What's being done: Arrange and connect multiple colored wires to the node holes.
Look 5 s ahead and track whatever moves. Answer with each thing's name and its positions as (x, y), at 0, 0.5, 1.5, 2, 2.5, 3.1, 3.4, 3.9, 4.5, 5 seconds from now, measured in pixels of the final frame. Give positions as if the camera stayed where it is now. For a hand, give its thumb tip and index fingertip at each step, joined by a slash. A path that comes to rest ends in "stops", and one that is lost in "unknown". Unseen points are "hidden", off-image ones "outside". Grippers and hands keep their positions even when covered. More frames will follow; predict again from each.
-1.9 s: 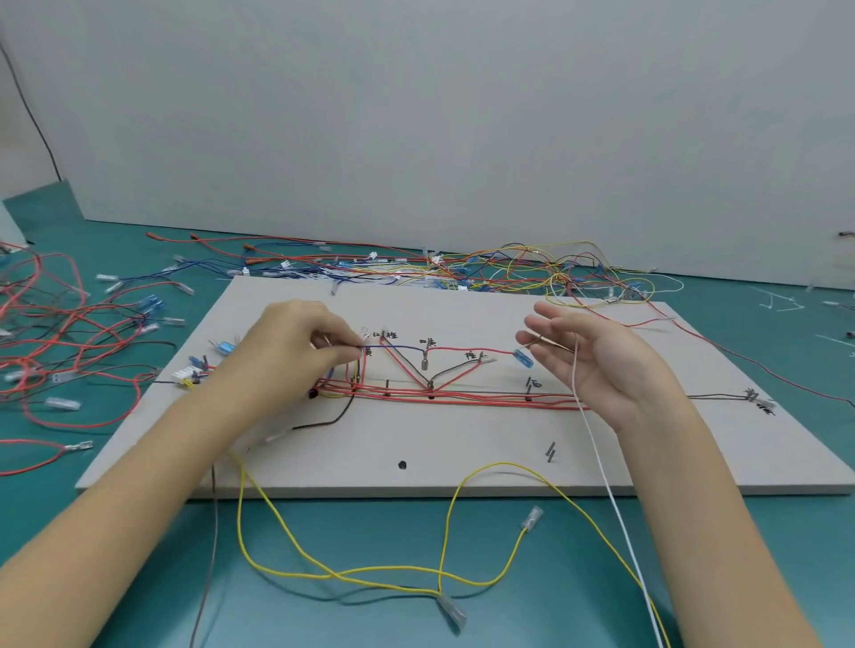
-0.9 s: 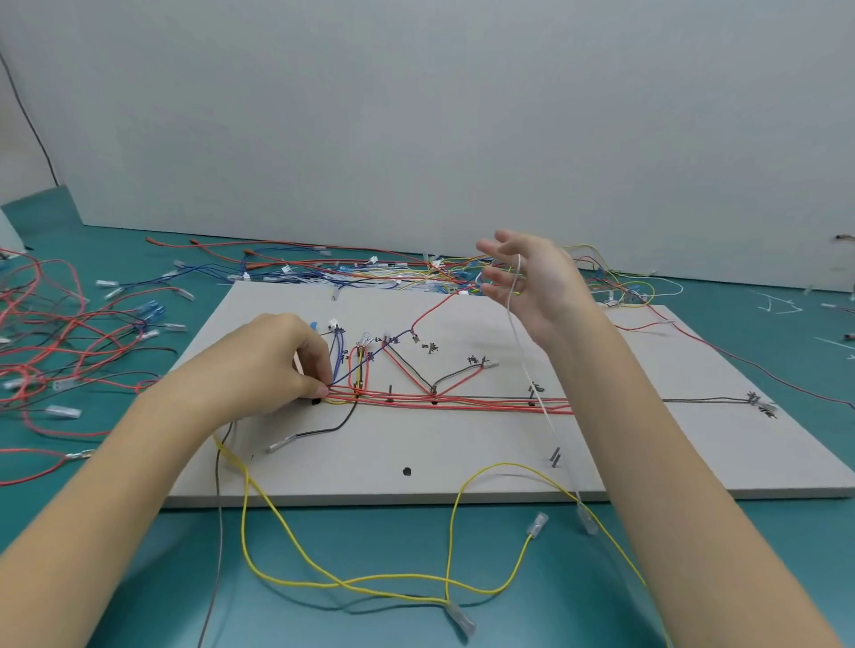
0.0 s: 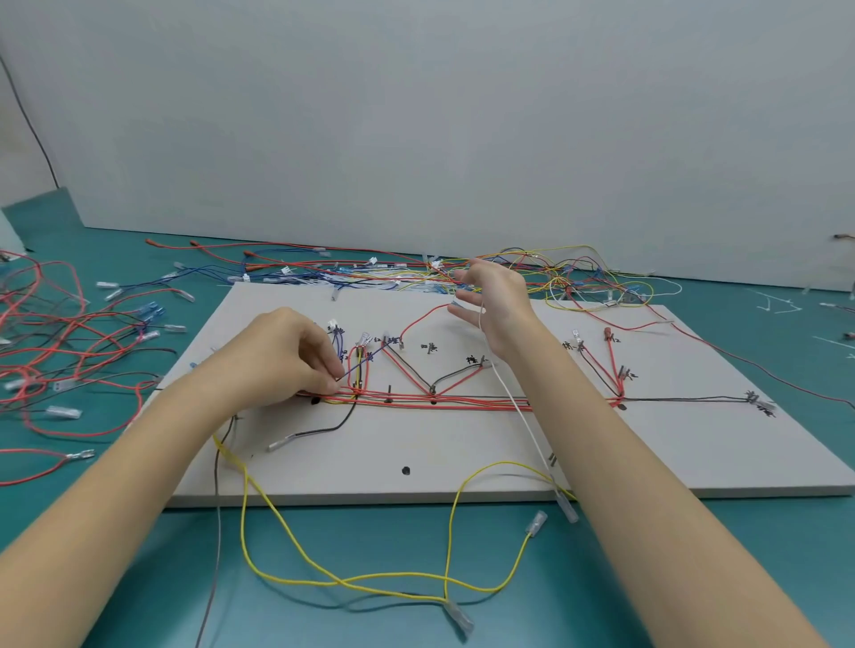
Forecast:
white wire with red and blue sections: (484, 337) (481, 334) (474, 322) (447, 328) (438, 341) (447, 364) (423, 412) (399, 380) (353, 371) (363, 359)
left hand: (334, 389)/(341, 379) (360, 362)/(358, 356) (384, 323)/(391, 318) (360, 323)/(360, 317) (351, 321)/(351, 310) (348, 319)/(345, 317) (332, 321)/(331, 321) (326, 328)/(328, 327) (319, 331)/(327, 328) (306, 327)/(317, 330)
right hand: (460, 277)/(461, 263) (457, 277)/(457, 264) (452, 271)/(449, 253) (428, 279)/(418, 260) (419, 307)/(404, 284) (432, 328)/(405, 312) (442, 332)/(422, 325) (417, 340)/(400, 348) (354, 367)/(353, 383) (369, 349)/(365, 364)

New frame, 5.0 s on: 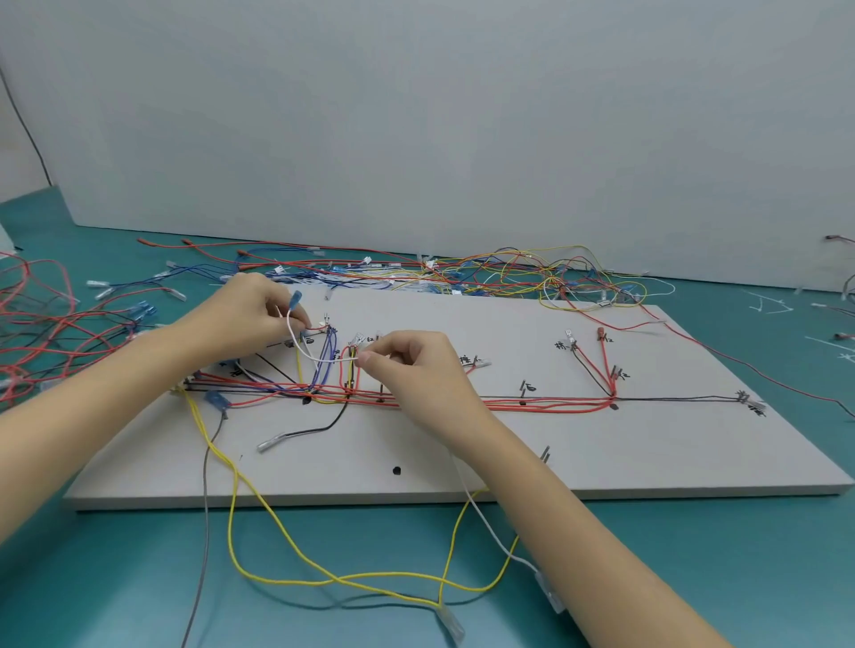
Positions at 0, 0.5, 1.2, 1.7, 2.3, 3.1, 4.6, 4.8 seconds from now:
white wire with red and blue sections: (355, 359) (351, 366) (332, 384) (324, 400) (344, 404) (397, 332) (402, 403) (399, 405)
left hand: (298, 326)/(309, 330) (290, 333)/(301, 333) (272, 326)/(282, 341) (258, 338)/(264, 336) (251, 337)/(276, 343) (310, 345)/(271, 364) (308, 378)/(286, 330) (308, 370)/(313, 355)
right hand: (361, 349)/(357, 364) (357, 356)/(353, 374) (345, 377)/(332, 391) (331, 396)/(319, 409) (348, 402)/(348, 414) (425, 352)/(407, 356) (487, 414)/(504, 417) (486, 415)/(511, 416)

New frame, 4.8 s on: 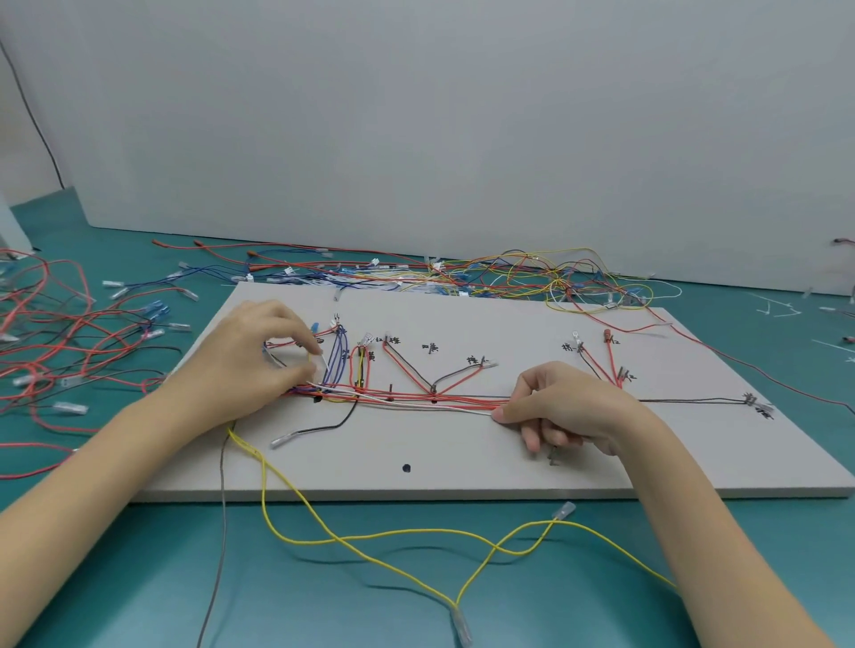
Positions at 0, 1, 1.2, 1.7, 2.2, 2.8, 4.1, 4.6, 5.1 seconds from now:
white wire with red and blue sections: (407, 404) (444, 407) (442, 408) (492, 409) (512, 409) (397, 396) (403, 395) stops
left hand: (319, 369)/(324, 354) (409, 389)/(457, 378) (405, 389)/(455, 379) (481, 395)/(487, 391) (499, 400)/(495, 406) (521, 397)/(523, 402) (527, 388)/(521, 377) (530, 384)/(519, 365) (530, 377)/(507, 360)
right hand: (493, 414)/(518, 415) (546, 409)/(546, 415) (549, 403)/(549, 420) (542, 402)/(546, 421) (545, 404)/(551, 414) (559, 410)/(549, 410) (550, 375)/(549, 376) (540, 365)/(522, 356) (520, 365)/(503, 356)

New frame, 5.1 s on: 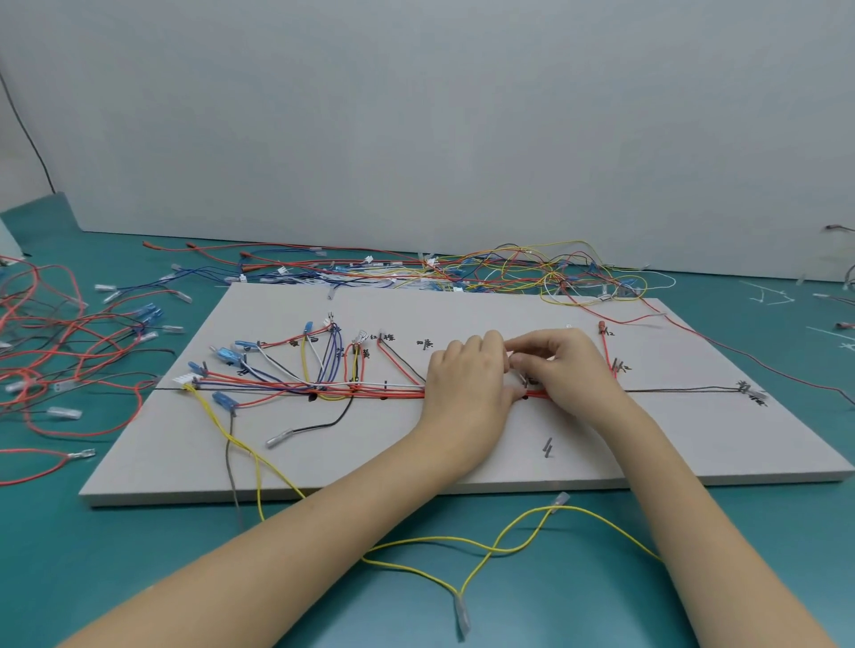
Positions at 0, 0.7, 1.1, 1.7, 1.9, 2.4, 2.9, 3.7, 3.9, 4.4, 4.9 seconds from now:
short yellow wire: (377, 546) (377, 546) (377, 546) (377, 546) (377, 546) (377, 546) (377, 546) (377, 546) (377, 546) (328, 551) (366, 419)
long yellow wire with middle connector: (460, 596) (460, 596) (460, 596) (460, 596) (460, 596) (460, 596) (460, 596) (460, 596) (460, 596) (463, 595) (535, 517)
left hand: (525, 371)/(502, 354) (527, 374)/(520, 369) (526, 373)/(526, 367) (526, 373)/(525, 370) (527, 374)/(526, 363) (528, 375)/(526, 376) (530, 376)/(527, 375) (401, 445)/(417, 436) (320, 433)/(343, 422) (201, 433)/(235, 426) (309, 384)/(319, 378)
right hand: (515, 359)/(498, 351) (539, 376)/(532, 388) (535, 377)/(542, 395) (535, 375)/(538, 392) (539, 361)/(530, 372) (530, 384)/(526, 380) (529, 380)/(523, 385) (531, 347)/(531, 353) (532, 346)/(531, 353) (538, 334)/(536, 340) (538, 332)/(535, 337)

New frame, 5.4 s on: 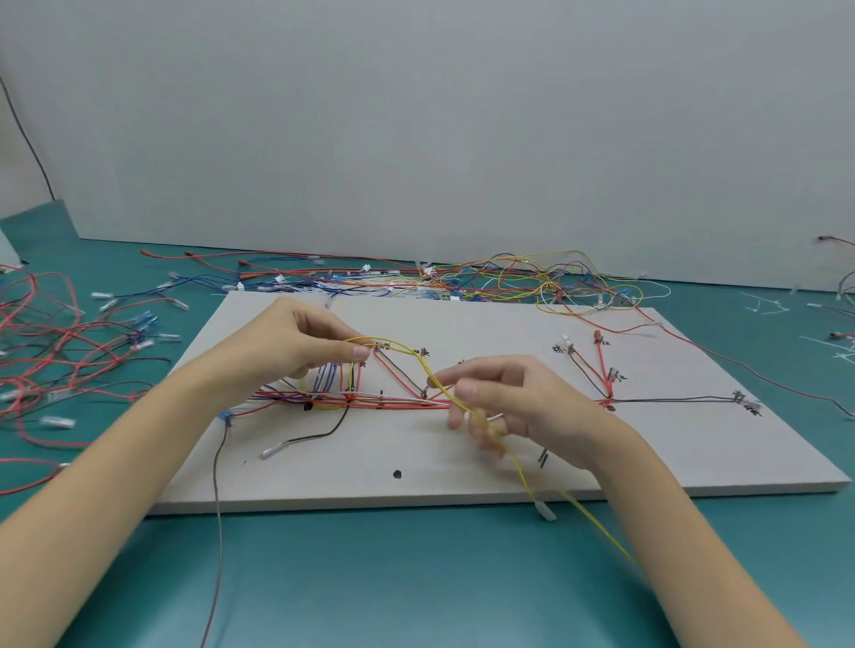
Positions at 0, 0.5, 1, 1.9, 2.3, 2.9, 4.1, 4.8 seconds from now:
short yellow wire: (394, 343) (393, 366) (407, 378) (361, 311) (313, 250) (205, 327) (394, 329) (390, 418)
long yellow wire with middle connector: (488, 430) (490, 383) (494, 364) (494, 373) (476, 413) (479, 473) (470, 435) (472, 417)
left hand: (370, 354)/(372, 352) (363, 388)/(343, 399) (371, 358)/(359, 387) (357, 309)/(344, 390) (305, 261)/(363, 360) (169, 211)/(269, 283) (388, 321)/(392, 354) (406, 407)/(408, 448)
right hand: (456, 384)/(432, 386) (473, 372)/(465, 387) (475, 369)/(471, 386) (470, 380)/(469, 390) (446, 408)/(457, 427) (464, 478)/(478, 487) (456, 432)/(449, 438) (462, 421)/(457, 417)

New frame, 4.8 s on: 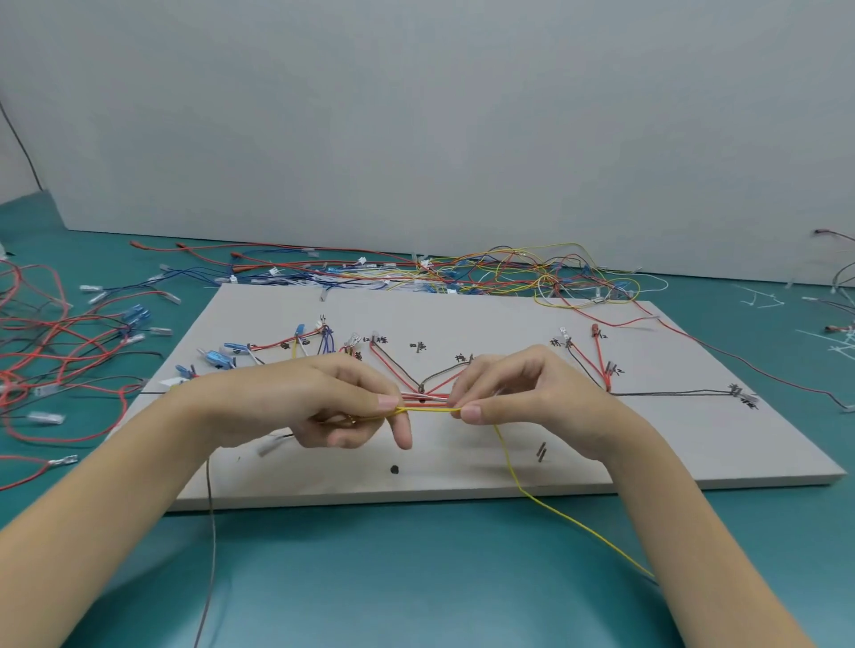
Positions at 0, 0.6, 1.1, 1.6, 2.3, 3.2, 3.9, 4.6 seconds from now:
short yellow wire: (387, 413) (398, 390) (324, 273) (141, 239) (161, 243) (375, 482) (311, 541) (311, 541)
long yellow wire with middle connector: (470, 412) (471, 388) (478, 406) (479, 423) (475, 419) (507, 376) (499, 379) (500, 369)
left hand: (404, 403)/(406, 444) (443, 408)/(424, 394) (335, 273)/(302, 331) (166, 192)/(169, 252) (148, 198)/(190, 218) (323, 526)/(332, 509) (226, 367)/(227, 361) (173, 394)/(171, 373)
right hand: (461, 416)/(456, 412) (451, 381)/(446, 389) (458, 404)/(463, 409) (468, 423)/(471, 431) (455, 413)/(463, 420) (485, 372)/(472, 367) (476, 372)/(498, 383) (481, 344)/(482, 373)

